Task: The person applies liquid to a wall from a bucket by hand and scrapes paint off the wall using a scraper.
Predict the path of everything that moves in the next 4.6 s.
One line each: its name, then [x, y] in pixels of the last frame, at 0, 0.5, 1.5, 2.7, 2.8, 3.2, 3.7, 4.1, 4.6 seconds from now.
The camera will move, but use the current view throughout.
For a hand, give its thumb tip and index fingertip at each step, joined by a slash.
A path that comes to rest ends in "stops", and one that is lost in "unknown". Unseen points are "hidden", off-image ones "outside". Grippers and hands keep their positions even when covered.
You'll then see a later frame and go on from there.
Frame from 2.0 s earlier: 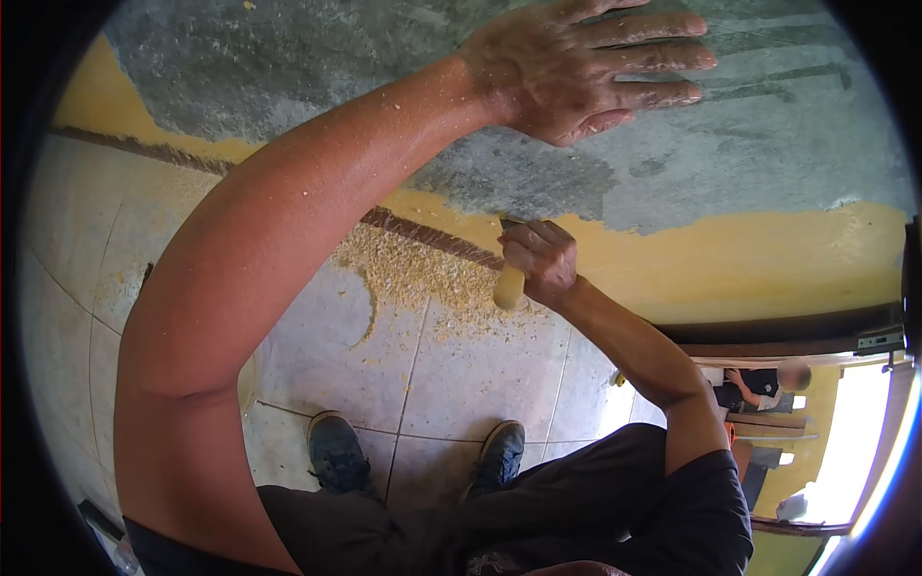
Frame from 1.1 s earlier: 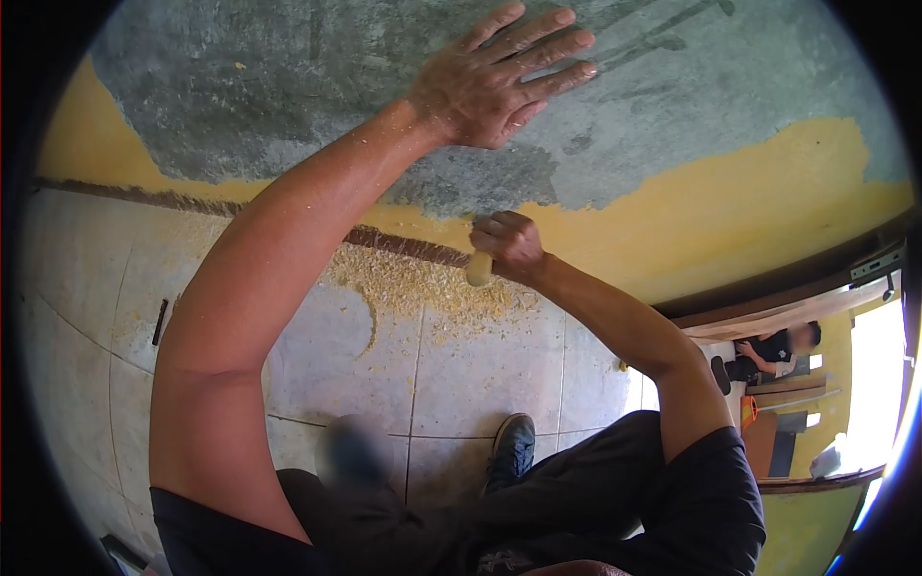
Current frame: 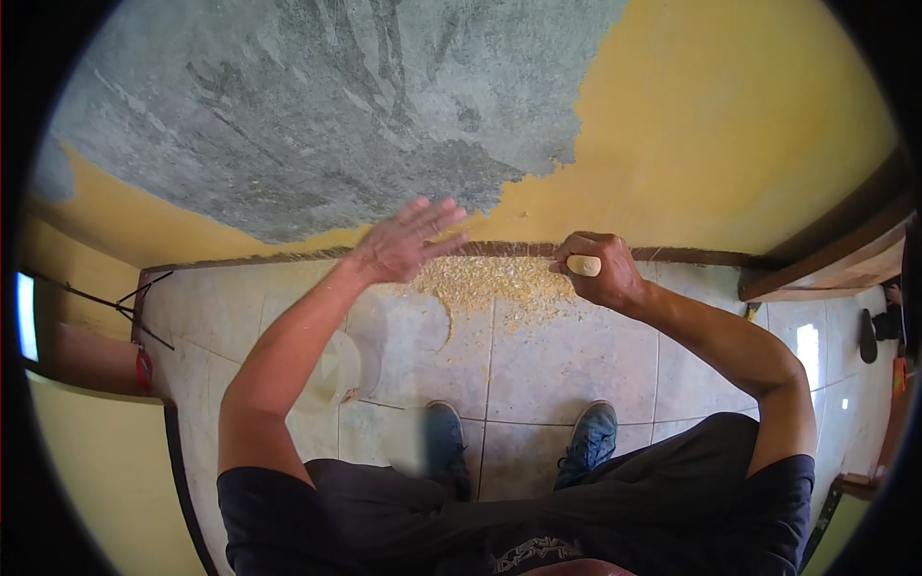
paint scraper with wooden handle: [578, 265] [541, 218] [506, 227] [518, 218] [513, 212] [499, 224] [499, 227] [519, 221] [502, 223]
left hand: [427, 243]/[468, 233] [357, 69]/[327, 24] [357, 74]/[341, 26] stops
right hand: [559, 262]/[565, 262] [528, 209]/[524, 199] [495, 219]/[491, 208] [506, 214]/[504, 205] [495, 212]/[494, 203] [490, 217]/[486, 205] [496, 224]/[487, 213] [503, 217]/[500, 211] [492, 218]/[485, 207]

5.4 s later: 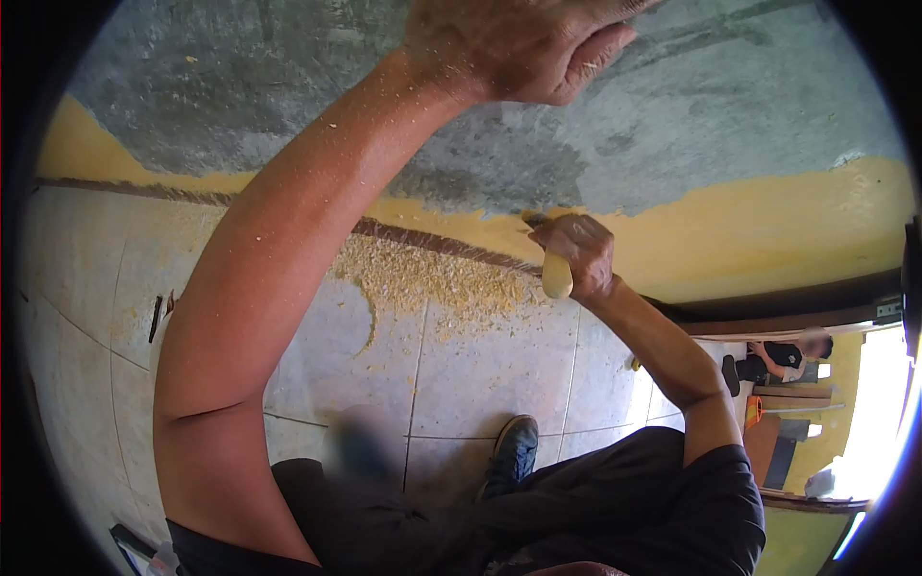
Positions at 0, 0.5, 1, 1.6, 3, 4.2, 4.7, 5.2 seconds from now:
paint scraper with wooden handle: [553, 259] [545, 264] [539, 268] [621, 341] [228, 377] [474, 246] [447, 247] [415, 252]
right hand: [541, 256]/[540, 244] [529, 253]/[536, 238] [530, 257]/[530, 248] [609, 331]/[618, 331] [223, 402]/[218, 379] [437, 228]/[438, 232] [429, 231]/[419, 226] [412, 242]/[408, 232]

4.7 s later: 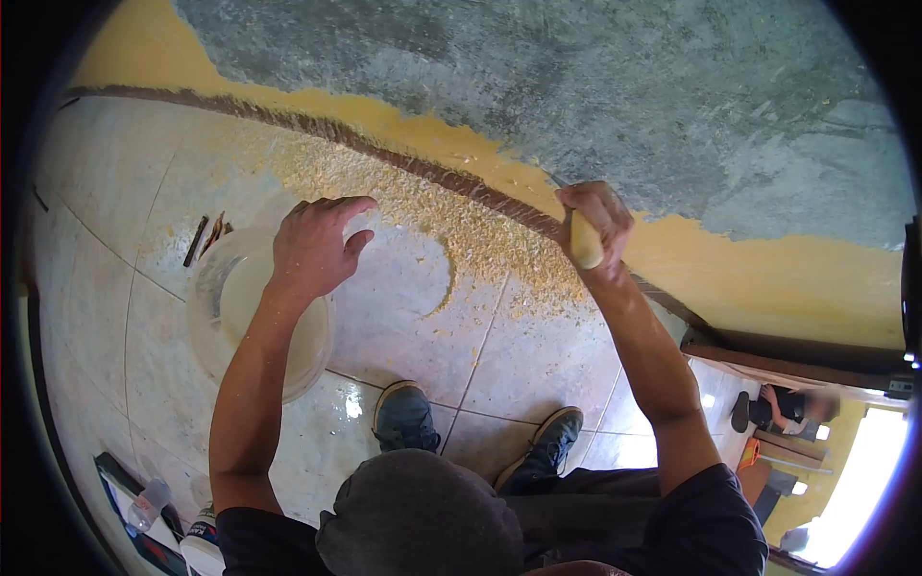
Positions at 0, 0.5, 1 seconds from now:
paint scraper with wooden handle: [581, 228] [539, 223] [551, 230]
right hand: [563, 207]/[558, 199] [536, 213]/[537, 202] [542, 213]/[547, 209]

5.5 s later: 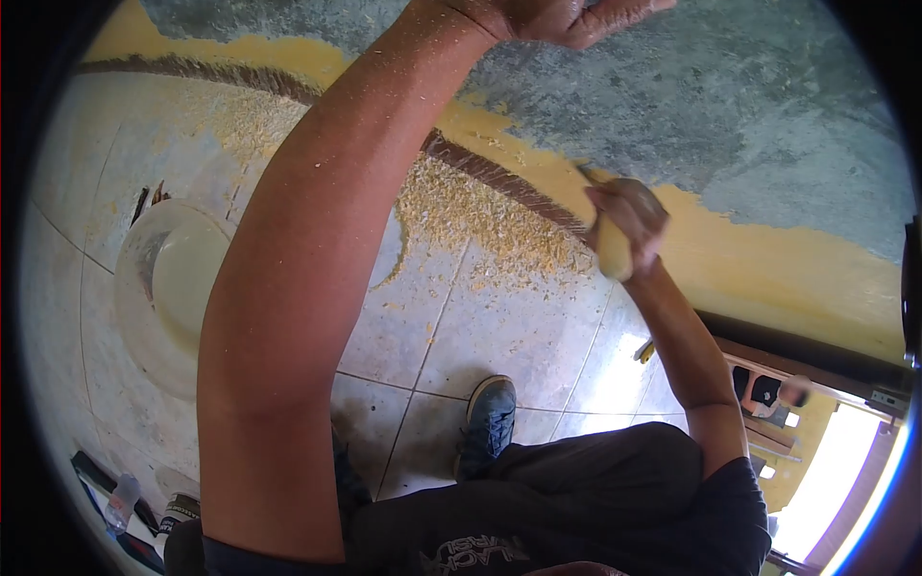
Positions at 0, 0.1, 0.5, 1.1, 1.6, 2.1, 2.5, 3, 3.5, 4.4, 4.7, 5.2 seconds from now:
paint scraper with wooden handle: hidden [586, 217] [602, 217] [605, 229] [571, 210] [565, 210] [685, 267] [675, 263] [645, 254] [627, 281] [642, 318] [632, 287]

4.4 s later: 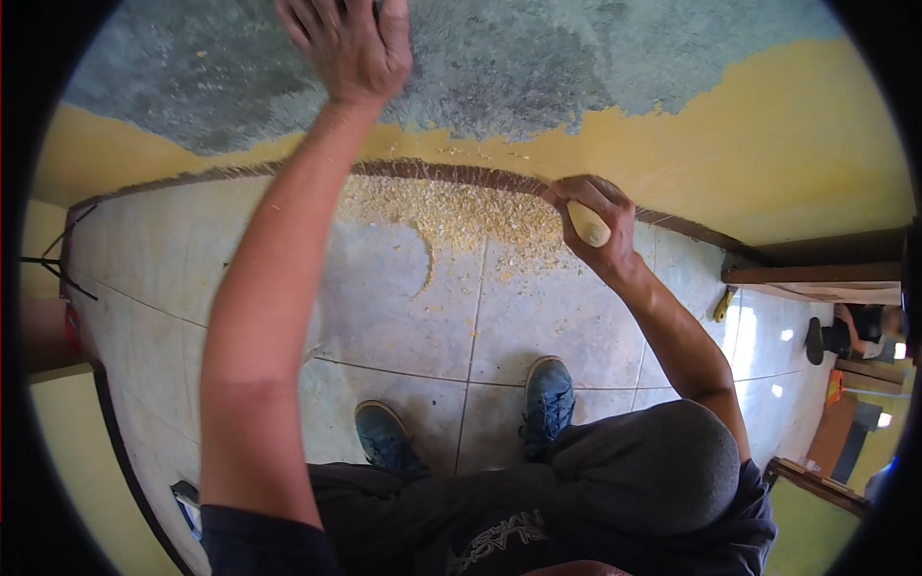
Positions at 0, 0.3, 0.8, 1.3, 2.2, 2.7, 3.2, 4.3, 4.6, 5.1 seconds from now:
paint scraper with wooden handle: [581, 216] [621, 250] [584, 219] [502, 180] [483, 172] [511, 183] [611, 247] [259, 351] [272, 338] [232, 338]
left hand: [410, 7]/outside [535, 181]/[526, 129] [428, 91]/[364, 24] outside outside outside [530, 190]/[471, 146] [267, 329]/[275, 297] [281, 357]/[278, 304] [255, 323]/[257, 313]
right hand: [556, 197]/[556, 189] [591, 244]/[605, 238] [547, 205]/[559, 204] [494, 169]/[487, 156] [473, 165]/[474, 157] [495, 171]/[499, 168] [583, 236]/[599, 238] [261, 368]/[254, 357] [284, 346]/[282, 337] [228, 359]/[226, 342]

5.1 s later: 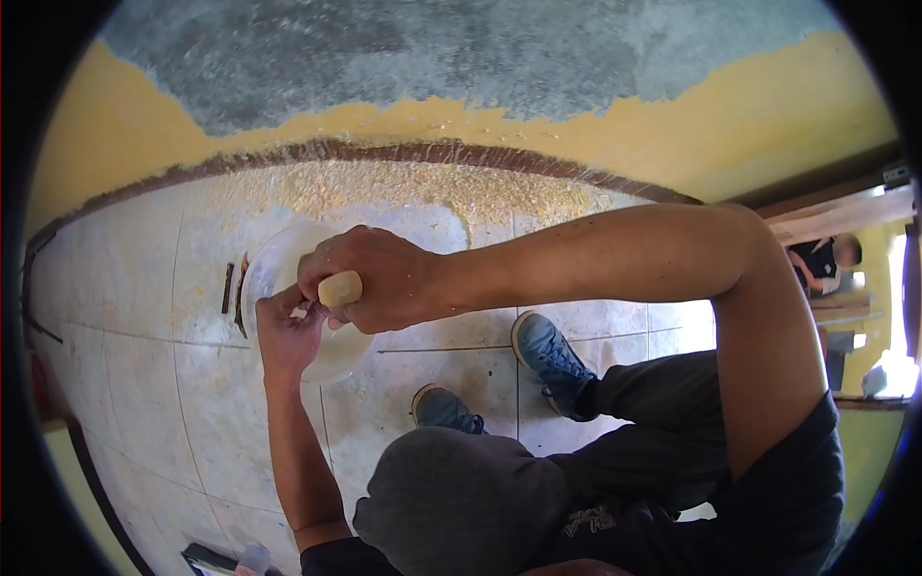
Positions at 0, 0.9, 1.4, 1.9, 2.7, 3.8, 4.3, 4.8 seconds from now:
paint scraper with wooden handle: [331, 292] [584, 210] [703, 174] [701, 173] [683, 117] [684, 125] [695, 125] [691, 132]
left hand: [322, 295]/[321, 285] [322, 299]/[311, 257] [614, 134]/[641, 103] [550, 121]/[552, 71] outside outside outside unknown
right hand: [325, 321]/[322, 299] [563, 227]/[566, 221] [683, 179]/[679, 171] [672, 162]/[681, 159] [653, 106]/[658, 102] [654, 114]/[658, 106] [667, 105]/[677, 109] [662, 115]/[666, 112]

